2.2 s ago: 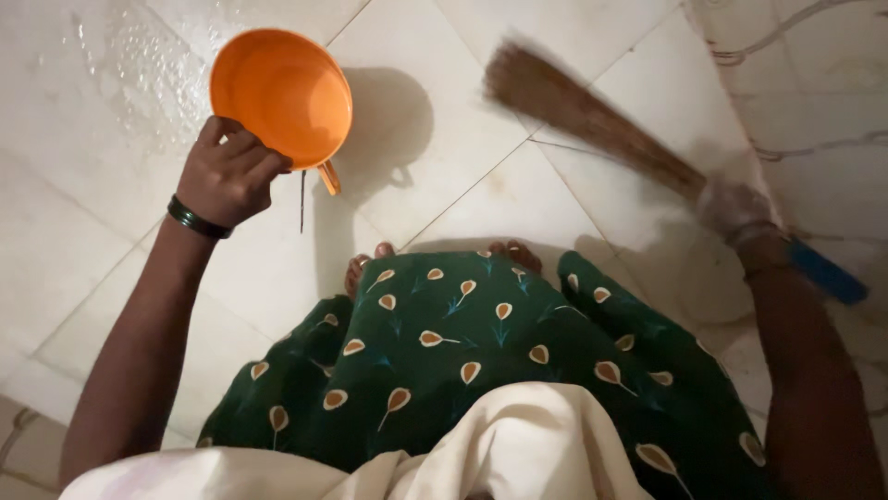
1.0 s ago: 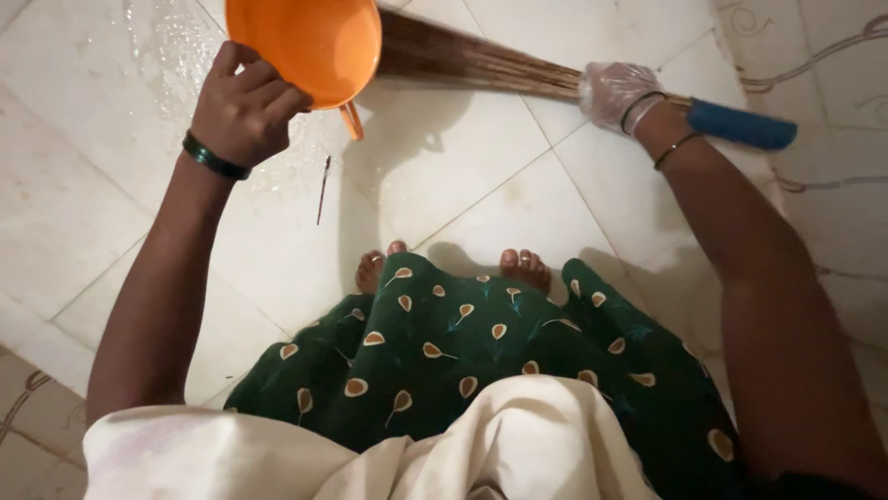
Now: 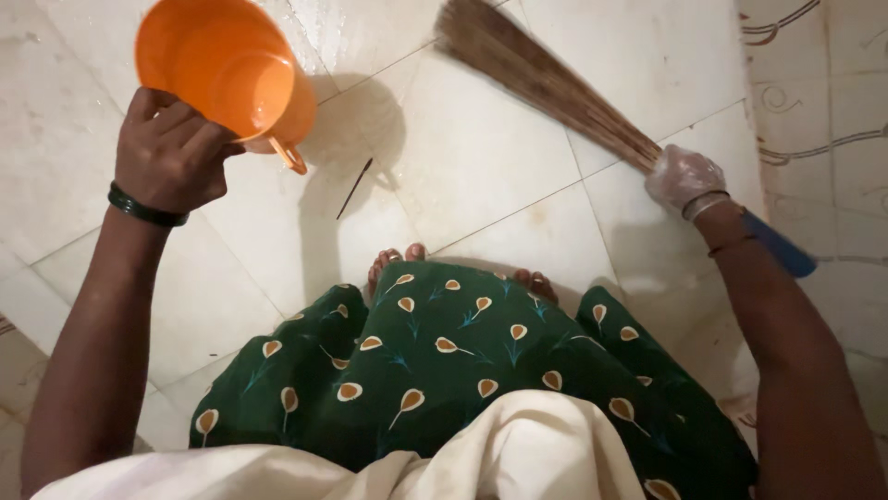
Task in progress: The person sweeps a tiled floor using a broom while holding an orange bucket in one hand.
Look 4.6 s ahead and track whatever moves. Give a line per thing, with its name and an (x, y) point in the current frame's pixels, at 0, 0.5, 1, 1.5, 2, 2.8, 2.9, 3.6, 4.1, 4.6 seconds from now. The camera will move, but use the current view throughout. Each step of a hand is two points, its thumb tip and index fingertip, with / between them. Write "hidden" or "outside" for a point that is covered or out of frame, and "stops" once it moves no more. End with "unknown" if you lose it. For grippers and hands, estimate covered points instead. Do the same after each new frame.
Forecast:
orange plastic mug: (226, 75) (226, 73) (212, 84) (187, 57) (219, 63) (242, 76) (244, 77) outside outside outside
stick broom with blue handle: (617, 136) (563, 124) (515, 221) (485, 208) (568, 103) (516, 184) (553, 144) (617, 70) (592, 76) (659, 64)
thin dark loose twig: (355, 187) (355, 187) (374, 168) hidden hidden hidden hidden hidden hidden hidden
left hand: (240, 129)/(234, 130) (242, 127)/(230, 127) (238, 123)/(221, 124) (208, 107)/(195, 103) (244, 122)/(230, 122) (260, 135)/(251, 133) (261, 135)/(253, 133) (301, 59)/(290, 65) (318, 58)/(314, 60) (368, 59)/(364, 61)
right hand: (647, 174)/(659, 169) (604, 158)/(616, 159) (564, 221)/(572, 217) (539, 212)/(546, 209) (582, 137)/(590, 139) (561, 201)/(568, 192) (597, 173)/(605, 171) (623, 123)/(636, 120) (614, 133)/(624, 124) (660, 118)/(676, 111)

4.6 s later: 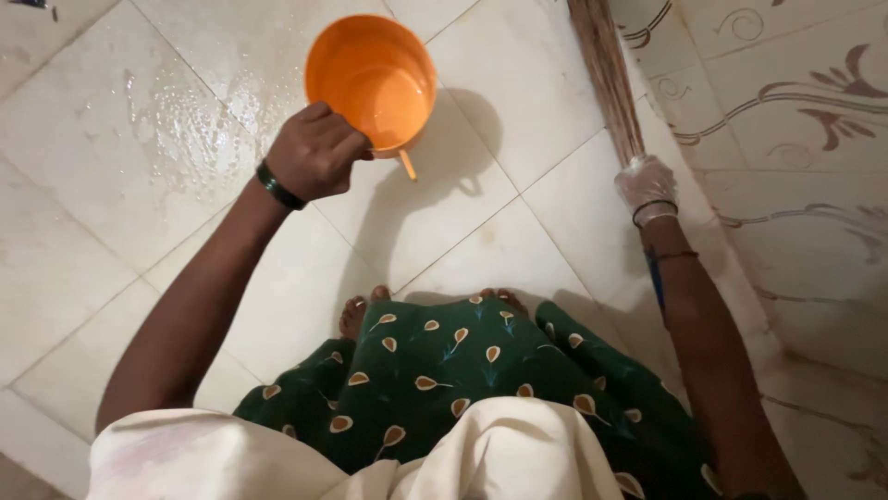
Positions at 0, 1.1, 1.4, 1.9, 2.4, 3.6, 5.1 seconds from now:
orange plastic mug: (370, 85) (385, 90) (385, 88) (393, 87) (401, 98) (409, 97) (396, 109)
stick broom with blue handle: (623, 125) (586, 105) (594, 96) (606, 121) (643, 138) (656, 188) (613, 67)
left hand: (362, 144)/(358, 146) (375, 146)/(368, 151) (374, 146)/(369, 149) (382, 145)/(374, 150) (377, 150)/(377, 152) (381, 151)/(380, 153) (374, 161)/(372, 166)
right hand: (630, 171)/(644, 164) (590, 132)/(602, 127) (598, 132)/(610, 125) (624, 153)/(635, 153) (654, 181)/(665, 178) (660, 226)/(683, 224) (610, 96)/(622, 88)

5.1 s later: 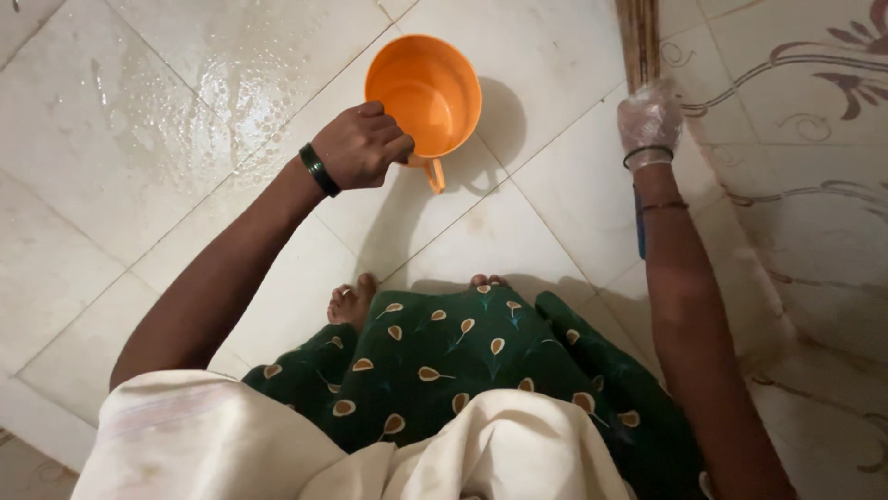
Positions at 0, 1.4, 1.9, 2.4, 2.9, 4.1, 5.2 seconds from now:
orange plastic mug: (423, 97) (420, 97) (417, 101) (405, 119) (390, 140) (398, 131) (410, 111)
stick broom with blue handle: (642, 69) (650, 37) (608, 126) (645, 169) (612, 106) (655, 61) (731, 166)
left hand: (397, 148)/(395, 152) (397, 152)/(397, 154) (392, 155)/(391, 156) (382, 171)/(381, 174) (368, 188)/(371, 189) (382, 188)/(379, 187) (388, 165)/(383, 165)
right hand: (636, 98)/(649, 92) (637, 73)/(653, 64) (617, 163)/(626, 158) (640, 214)/(657, 207) (614, 153)/(624, 147) (639, 102)/(647, 96) (740, 199)/(756, 202)

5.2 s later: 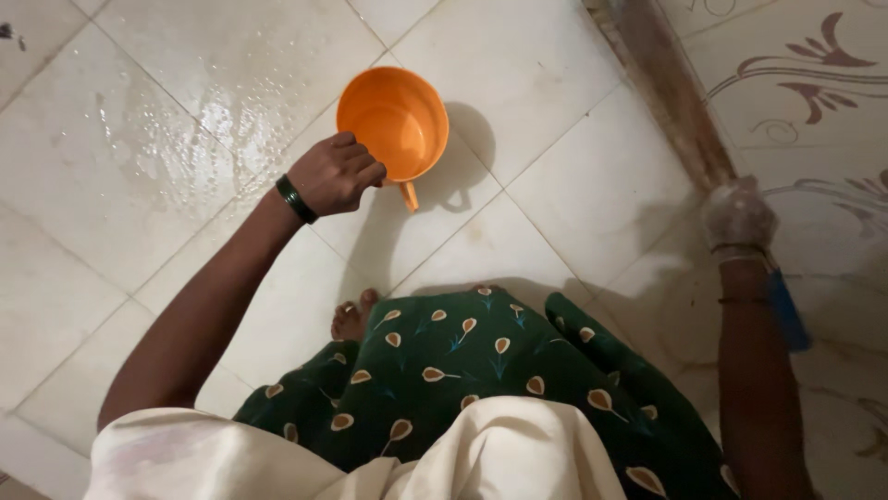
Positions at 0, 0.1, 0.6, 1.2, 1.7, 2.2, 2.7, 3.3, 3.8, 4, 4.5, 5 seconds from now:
orange plastic mug: (393, 125) (392, 124) (395, 131) (375, 143) (363, 158) (362, 165) (359, 161) (360, 160) (358, 155) (343, 156) (344, 157) (354, 138)
stick broom with blue handle: (708, 160) (724, 158) (679, 178) (558, 203) (541, 167) (515, 166) (496, 181) (497, 175) (483, 162) (522, 92) (517, 114) (508, 159)
left hand: (375, 177)/(370, 178) (375, 177)/(370, 178) (372, 181)/(368, 184) (360, 193)/(358, 193) (351, 206)/(350, 208) (353, 215)/(349, 216) (353, 213)/(349, 213) (351, 212)/(349, 213) (349, 211)/(351, 212) (342, 211)/(341, 211) (342, 212)/(337, 212) (351, 194)/(347, 193)
right hand: (719, 191)/(735, 193) (719, 196)/(737, 196) (691, 203)/(711, 199) (593, 238)/(601, 237) (586, 201)/(594, 198) (566, 192)/(571, 187) (541, 193)/(549, 191) (543, 190)/(553, 183) (533, 180)/(541, 169) (556, 128)/(568, 123) (555, 146)/(564, 143) (555, 180)/(564, 180)

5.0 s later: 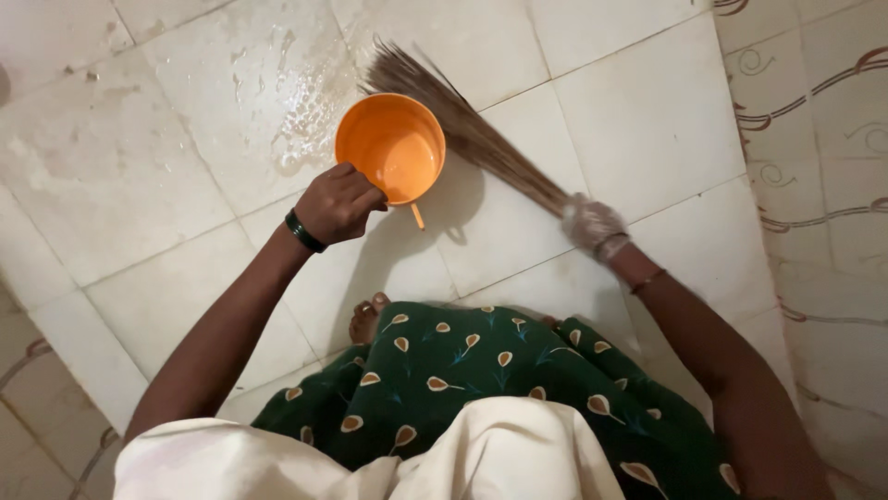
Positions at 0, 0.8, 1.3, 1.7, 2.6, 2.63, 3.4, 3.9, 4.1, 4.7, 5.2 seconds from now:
orange plastic mug: (390, 150) (398, 143) (404, 142) (412, 148) (413, 150) (412, 149) (399, 151) (385, 158) (386, 158) (378, 166) (377, 162)
stick broom with blue handle: (534, 182) (651, 147) (625, 185) (547, 150) (592, 176) (609, 173) (559, 208) (523, 208) (578, 152) (597, 134) (548, 170)
left hand: (380, 203)/(376, 203) (388, 195)/(388, 193) (388, 195)/(387, 196) (394, 197)/(393, 198) (394, 196)/(397, 196) (392, 198)/(395, 198) (386, 200)/(386, 198) (373, 208)/(375, 203) (372, 209)/(373, 206) stops
right hand: (578, 209)/(587, 210) (639, 186)/(647, 186) (632, 227)/(648, 216) (577, 191)/(584, 189) (617, 224)/(625, 219) (624, 220)/(634, 216) (595, 236)/(603, 235) (566, 229)/(576, 226) (604, 190)/(612, 191) (607, 171)/(614, 174) (578, 200)/(587, 199)

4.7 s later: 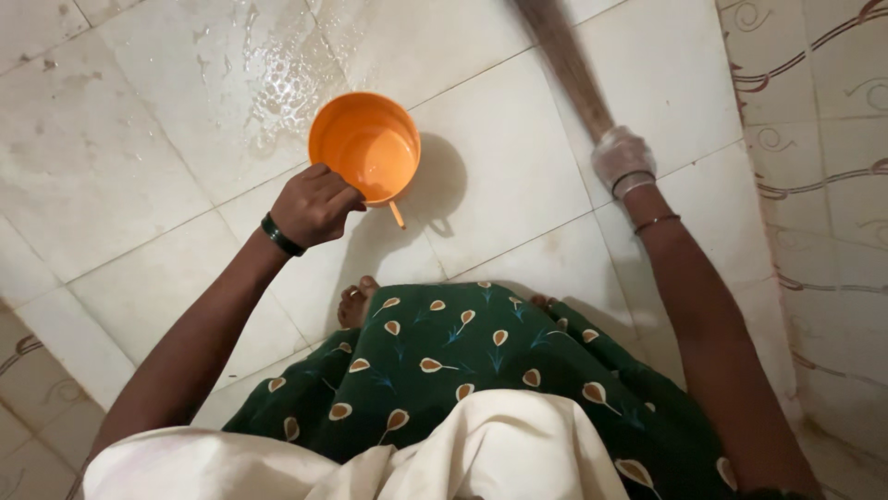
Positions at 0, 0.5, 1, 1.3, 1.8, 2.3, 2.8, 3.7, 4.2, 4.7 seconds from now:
orange plastic mug: (364, 149) (362, 145) (344, 161) (329, 174) (326, 169) (321, 153) (292, 134) (265, 174) (271, 198) (291, 187)
stick broom with blue handle: (591, 107) (542, 146) (511, 168) (543, 139) (640, 172) (521, 163) (546, 191) (486, 251) (522, 201) (564, 133)
left hand: (358, 200)/(358, 196) (358, 200)/(357, 196) (345, 216)/(344, 209) (331, 223)/(332, 219) (328, 220)/(328, 216) (321, 205)/(319, 207) (305, 184)/(294, 189) (285, 219)/(279, 221) (289, 236)/(286, 240) (309, 234)/(304, 238)
right hand: (602, 146)/(609, 149) (573, 177)/(582, 176) (554, 184)/(560, 179) (569, 177)/(582, 174) (651, 219)/(665, 210) (569, 187)/(577, 186) (588, 208)/(597, 209) (530, 248)/(535, 239) (554, 222)/(560, 207) (577, 171)/(585, 170)

